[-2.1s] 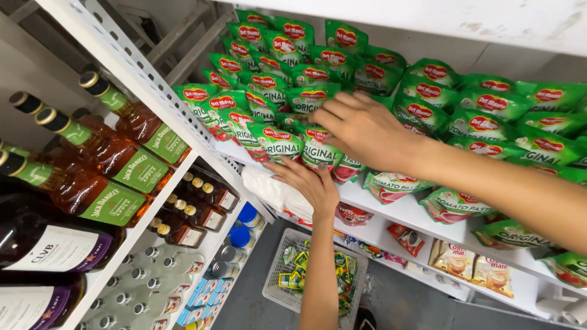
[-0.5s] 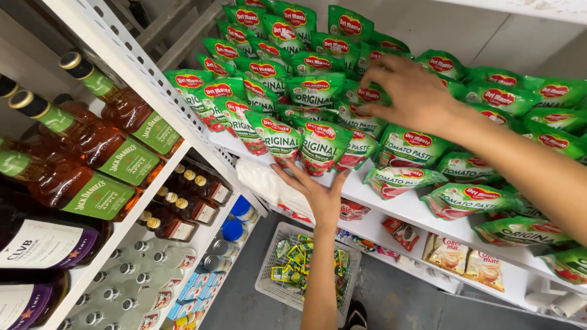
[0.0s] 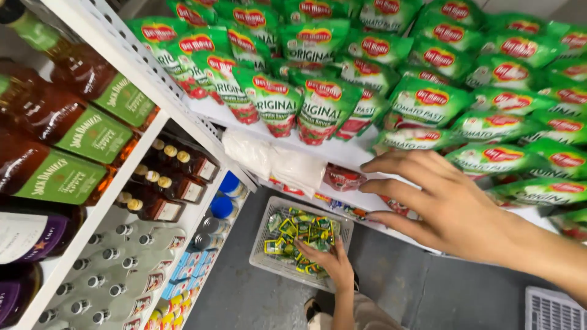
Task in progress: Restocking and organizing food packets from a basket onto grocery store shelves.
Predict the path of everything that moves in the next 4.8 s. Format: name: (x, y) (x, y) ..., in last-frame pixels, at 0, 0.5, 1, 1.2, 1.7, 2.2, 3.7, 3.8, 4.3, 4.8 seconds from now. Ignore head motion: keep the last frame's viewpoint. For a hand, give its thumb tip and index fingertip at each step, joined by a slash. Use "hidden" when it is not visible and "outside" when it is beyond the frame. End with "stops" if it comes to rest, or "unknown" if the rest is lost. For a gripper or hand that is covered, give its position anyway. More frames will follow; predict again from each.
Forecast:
green Del Monte pineapple tidbits pouch: hidden (314, 248) (314, 248) (314, 248) (314, 248) (305, 249) (317, 263) (316, 265) (328, 238) (330, 256)
left hand: (337, 236)/(296, 241) (301, 282)/(274, 277) (295, 270)/(291, 263) (289, 259)/(287, 252) (290, 255)/(289, 255) (303, 251)/(298, 251) (298, 265)/(299, 264) (298, 265)/(297, 262) (304, 267)/(296, 255) (302, 266)/(302, 265)
right hand: (377, 218)/(366, 186) (306, 247)/(301, 237) (314, 270)/(318, 268) (311, 283)/(315, 277) (316, 285)/(319, 281) (316, 282)/(317, 280) (321, 266)/(316, 254) (320, 266)/(317, 256) (336, 235)/(324, 240) (332, 239)/(318, 248)

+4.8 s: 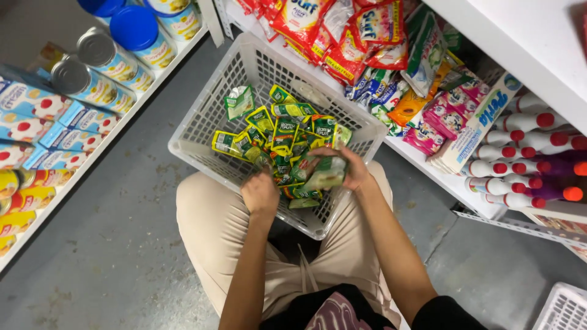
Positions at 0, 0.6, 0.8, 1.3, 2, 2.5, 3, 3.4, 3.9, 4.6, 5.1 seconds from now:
green Del Monte pineapple tidbits pouch: (326, 172) (314, 164) (298, 175) (301, 178) (313, 168) (320, 173) (324, 133) (313, 134) (312, 141) (341, 140) hidden
green Del Monte pineapple tidbits pouch: (302, 169) (302, 169) (302, 169) hidden hidden (306, 152) (271, 148) (307, 179) (301, 174) (301, 174) hidden
left hand: (267, 179)/(267, 177) (309, 180)/(294, 162) (295, 178)/(288, 172) (298, 178)/(294, 174) (281, 178)/(294, 166) (311, 162)/(300, 141) (269, 153)/(263, 148) (289, 150)/(294, 147) (298, 139)/(292, 134) (320, 117)/(318, 108) unknown
right hand: (344, 138)/(308, 151) (340, 139)/(311, 154) (313, 150)/(297, 158) (303, 189)/(302, 166) (324, 168)/(319, 157) (321, 157)/(317, 147) (341, 133)/(333, 126) (331, 142)/(332, 126) (318, 156)/(322, 131) (351, 168)/(354, 137) unknown

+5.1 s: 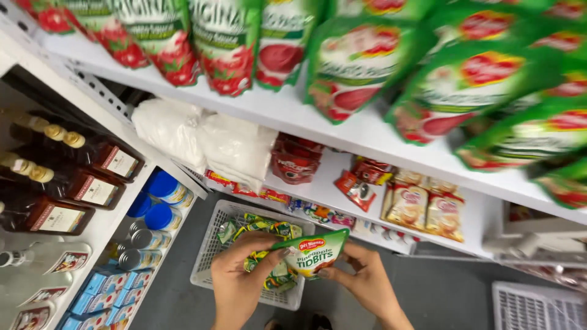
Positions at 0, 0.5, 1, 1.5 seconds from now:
green Del Monte pineapple tidbits pouch: (313, 254) outside outside outside
left hand: (281, 251)/(277, 242) outside outside outside
right hand: (325, 272)/(324, 254) outside outside outside

